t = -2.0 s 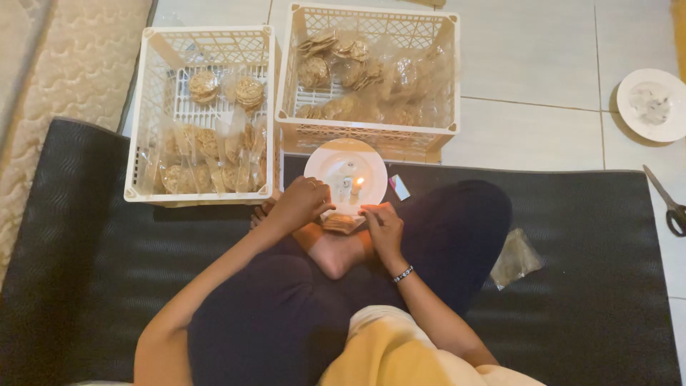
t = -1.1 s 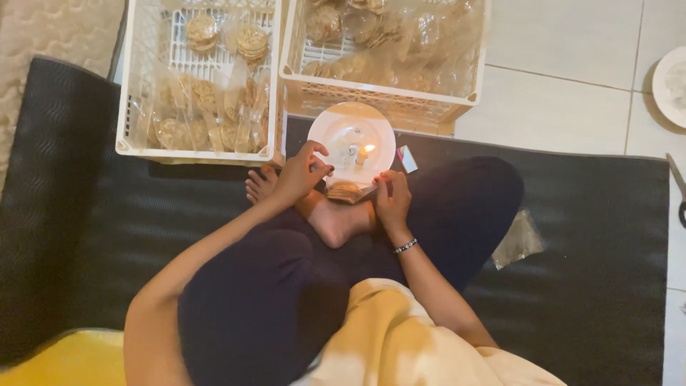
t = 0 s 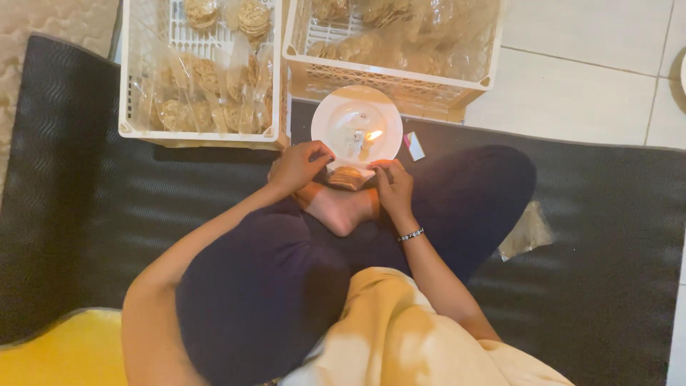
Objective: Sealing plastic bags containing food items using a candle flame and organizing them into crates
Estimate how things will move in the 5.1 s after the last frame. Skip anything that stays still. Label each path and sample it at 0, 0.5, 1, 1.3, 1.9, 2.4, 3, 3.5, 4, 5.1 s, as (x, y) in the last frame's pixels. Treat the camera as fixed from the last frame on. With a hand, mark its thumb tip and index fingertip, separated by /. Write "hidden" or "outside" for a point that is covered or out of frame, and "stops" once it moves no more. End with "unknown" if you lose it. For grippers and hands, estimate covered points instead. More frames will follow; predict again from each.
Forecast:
left hand: (330, 158)/(332, 157) (342, 171)/(340, 169) (348, 174)/(342, 172) (342, 175)/(337, 173) (340, 169)/(335, 167) (335, 168)/(331, 164) (357, 185)/(356, 171) (353, 171)/(350, 170) (349, 175)/(348, 170) (337, 171)/(337, 166)
right hand: (373, 165)/(369, 166) (358, 173)/(359, 166) (353, 175)/(353, 176) (360, 175)/(360, 180) (382, 174)/(380, 179) (387, 176)/(386, 180) (375, 173)/(375, 178) (376, 173)/(377, 175) (365, 174)/(363, 174) (396, 168)/(394, 170)

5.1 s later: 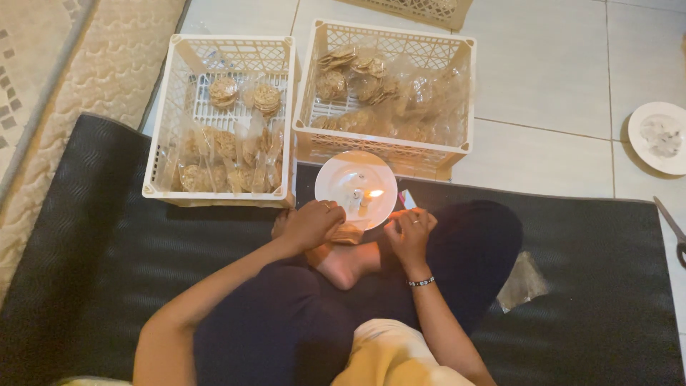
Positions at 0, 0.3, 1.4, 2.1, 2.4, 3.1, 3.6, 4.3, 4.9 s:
left hand: (339, 223)/(339, 219) (348, 229)/(341, 228) (320, 214)/(316, 210) (342, 225)/(333, 222) (340, 224)/(333, 219) (334, 215)/(327, 213) (350, 228)/(345, 226) (335, 220)/(334, 219) (334, 220)/(331, 217)
right hand: (393, 220)/(391, 221) (355, 234)/(355, 226) (374, 225)/(374, 228) (357, 230)/(357, 231) (359, 230)/(359, 232) (361, 230)/(362, 231) (360, 226)/(360, 229) (379, 220)/(378, 215) (365, 225)/(368, 218)

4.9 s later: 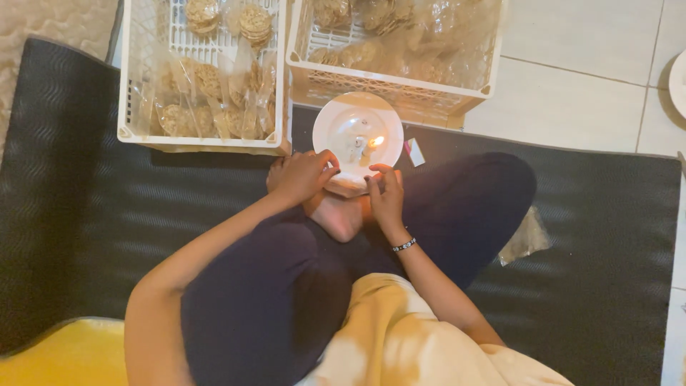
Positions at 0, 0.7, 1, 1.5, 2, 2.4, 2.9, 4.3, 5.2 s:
left hand: (334, 171)/(331, 168) (329, 169)/(322, 168) (336, 174)/(333, 173) (332, 175)/(329, 173) (340, 186)/(335, 183) (337, 180)/(326, 180) (336, 184)/(328, 180) (348, 187)/(345, 185) (350, 189)/(341, 184)
right hand: (368, 177)/(371, 169) (353, 196)/(359, 173) (345, 198)/(347, 186) (347, 195)/(345, 192) (350, 191)/(349, 189) (348, 187)/(350, 186) (350, 183)/(356, 186) (353, 185)/(355, 187) (370, 188)/(369, 193)

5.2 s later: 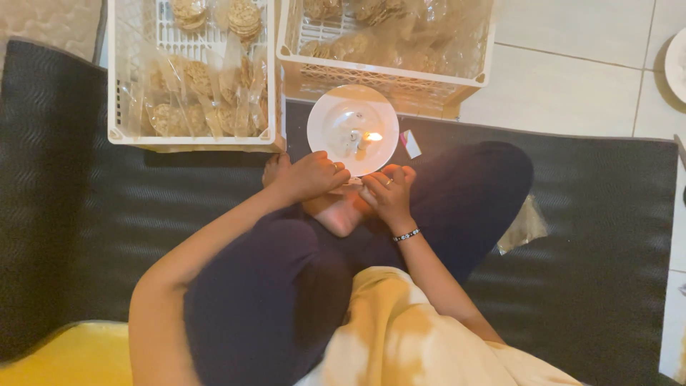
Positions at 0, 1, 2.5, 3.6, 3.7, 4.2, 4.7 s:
left hand: (346, 182)/(336, 177) (344, 182)/(335, 173) (341, 167)/(332, 169) (350, 177)/(341, 173) (349, 178)/(340, 174) (342, 172)/(332, 169) (339, 172)/(329, 167)
right hand: (365, 180)/(365, 185) (366, 179)/(359, 175) (361, 181)/(361, 184) (351, 180)/(351, 182) (351, 181)/(350, 183) (354, 179)/(353, 182) (359, 183)/(358, 185)

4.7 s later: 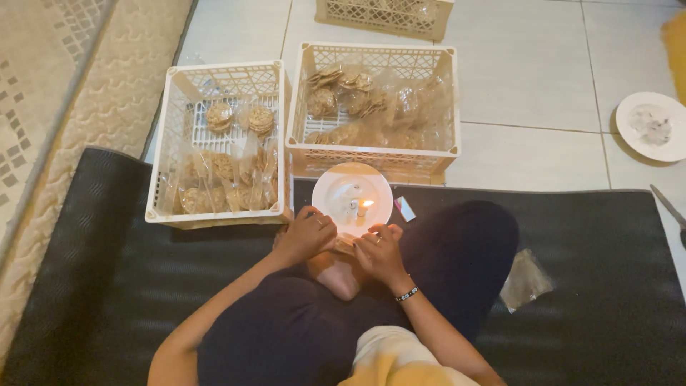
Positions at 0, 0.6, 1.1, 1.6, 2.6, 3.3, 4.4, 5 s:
clear plastic bag of round crackers: (344, 244) (355, 247) (355, 253) (350, 246) (352, 237) (356, 233) (357, 226) (356, 228)
left hand: (339, 235)/(330, 232) (329, 227)/(321, 224) (367, 258)/(366, 239) (351, 235)/(353, 231) (359, 221)/(357, 220) (355, 217)/(352, 219) (356, 211)/(351, 212) (352, 212)/(349, 213)
right hand: (356, 243)/(355, 245) (369, 246)/(368, 250) (364, 255)/(361, 256) (365, 237)/(364, 236) (375, 219)/(376, 218) (372, 213)/(375, 204) (373, 205)/(388, 195) (370, 207)/(385, 196)

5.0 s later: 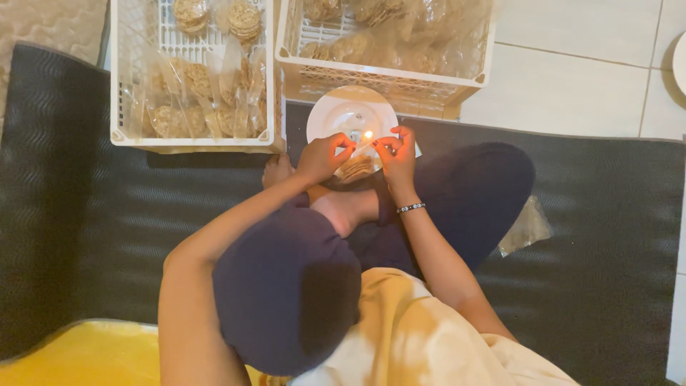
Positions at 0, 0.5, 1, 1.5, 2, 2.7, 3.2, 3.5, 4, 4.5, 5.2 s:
clear plastic bag of round crackers: (357, 165) (355, 167) (357, 164) (360, 162) (355, 178) (356, 183) (356, 183) (355, 181) (356, 178) (356, 178) (354, 173)
left hand: (355, 147)/(350, 148) (349, 150)/(347, 151) (355, 147)/(352, 148) (358, 147)/(354, 146) (348, 169)/(342, 167) (351, 178)/(345, 173) (349, 176)/(343, 174) (350, 177)/(344, 173) (348, 175)/(341, 171) (347, 172)/(341, 170) (357, 160)/(353, 156)
right hand: (375, 142)/(394, 131) (369, 145)/(389, 134) (376, 141)/(397, 130) (379, 140)/(398, 130) (366, 176)/(376, 161) (360, 187)/(373, 159) (360, 186)/(369, 157) (369, 177)/(372, 173) (373, 174)/(373, 170) (371, 175)/(374, 170) (373, 157)/(372, 157)

